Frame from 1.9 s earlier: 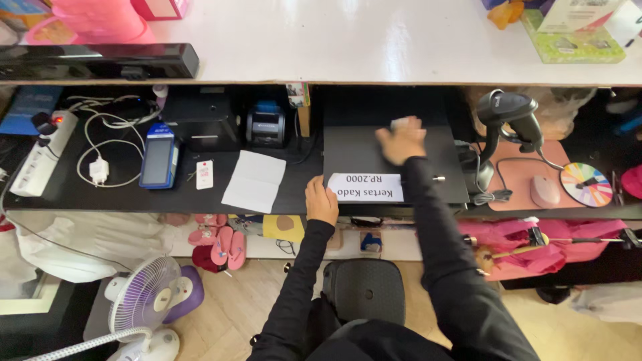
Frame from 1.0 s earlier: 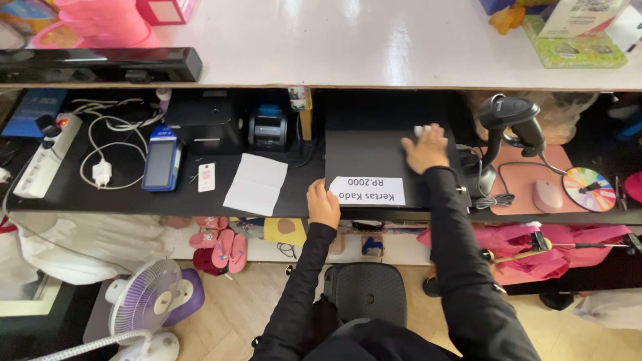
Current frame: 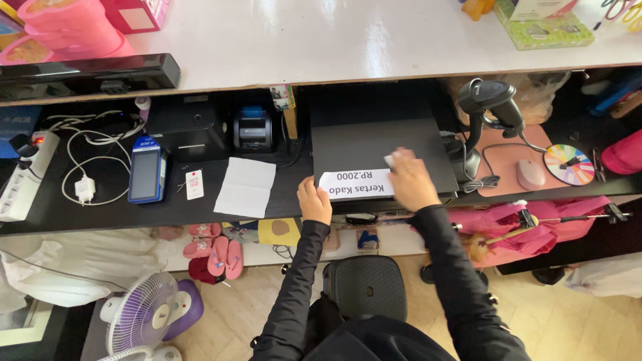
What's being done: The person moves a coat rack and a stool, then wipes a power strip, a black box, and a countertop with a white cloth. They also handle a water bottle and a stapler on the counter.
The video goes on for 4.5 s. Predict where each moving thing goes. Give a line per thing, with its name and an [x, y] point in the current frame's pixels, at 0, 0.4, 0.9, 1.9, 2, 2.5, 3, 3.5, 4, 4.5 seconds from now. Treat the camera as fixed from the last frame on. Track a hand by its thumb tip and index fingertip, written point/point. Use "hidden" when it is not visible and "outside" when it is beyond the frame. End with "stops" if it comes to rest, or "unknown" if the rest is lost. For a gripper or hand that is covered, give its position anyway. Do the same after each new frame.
small white cloth: [390, 159] [386, 133] [446, 154] [451, 158] [452, 160] [448, 231] [412, 291] [403, 287] [320, 300] [299, 312]
black plastic stool: [366, 289] [366, 289] [366, 289] [366, 289] [366, 289] [366, 289] [367, 294] [365, 288] [288, 306] [261, 311]
left hand: [320, 189]/[315, 176] [318, 189]/[312, 176] [317, 168]/[311, 179] [319, 162]/[315, 168] [317, 168]/[311, 169] [338, 232]/[316, 220] [349, 283]/[329, 276] [341, 275]/[321, 277] [253, 300]/[245, 302] [237, 305]/[219, 307]
right hand: [391, 178]/[392, 164] [377, 150]/[389, 130] [434, 153]/[448, 155] [441, 153]/[452, 159] [443, 158]/[451, 161] [442, 227]/[447, 229] [402, 284]/[410, 290] [388, 280]/[400, 279] [310, 303]/[313, 298] [289, 314]/[289, 304]

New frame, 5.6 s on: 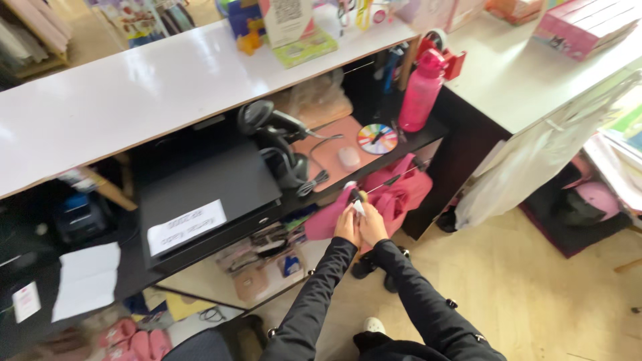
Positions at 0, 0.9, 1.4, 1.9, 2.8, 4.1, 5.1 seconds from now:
small white cloth: [358, 208] [434, 110] [450, 80] [538, 22] [501, 14] [419, 101] [436, 36]
pink water bottle: [422, 92] [425, 85] [434, 69] [523, 7] outside stops
blue holder with white wire frame: [392, 68] [392, 68] [392, 68] [392, 68] [392, 68] [399, 62] [417, 56]
small metal snips: [400, 131] [400, 131] [400, 131] [400, 131] [400, 131] [419, 122] hidden
left hand: [358, 218]/[354, 202] [418, 125]/[413, 103] [432, 93]/[414, 75] [489, 48]/[481, 35] [487, 44]/[481, 30] [411, 83]/[396, 70] [426, 71]/[407, 60]
right hand: [361, 213]/[357, 206] [415, 115]/[443, 100] [420, 91]/[440, 71] [496, 30]/[533, 20] [467, 26]/[499, 14] [416, 106]/[420, 103] [430, 40]/[437, 35]

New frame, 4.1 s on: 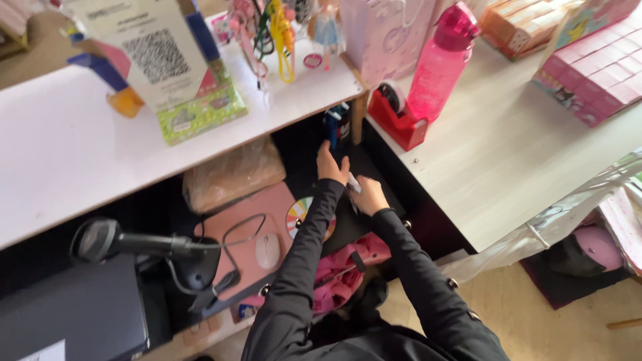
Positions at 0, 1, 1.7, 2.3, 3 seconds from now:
small white cloth: [353, 183] [362, 123] [381, 180] [324, 210] [336, 204]
blue holder with white wire frame: [335, 125] [341, 140] [347, 119] [341, 141] [341, 141]
colorful spinner wheel: [305, 218] [305, 218] [305, 218] [315, 221] [319, 213]
left hand: [347, 155]/[328, 138] [357, 153]/[336, 134] [369, 123]/[335, 108] [306, 215]/[291, 207] [301, 210]/[295, 210]
right hand: [347, 190]/[355, 184] [353, 128]/[363, 121] [379, 183]/[379, 181] [315, 230]/[333, 204] [320, 222]/[327, 204]

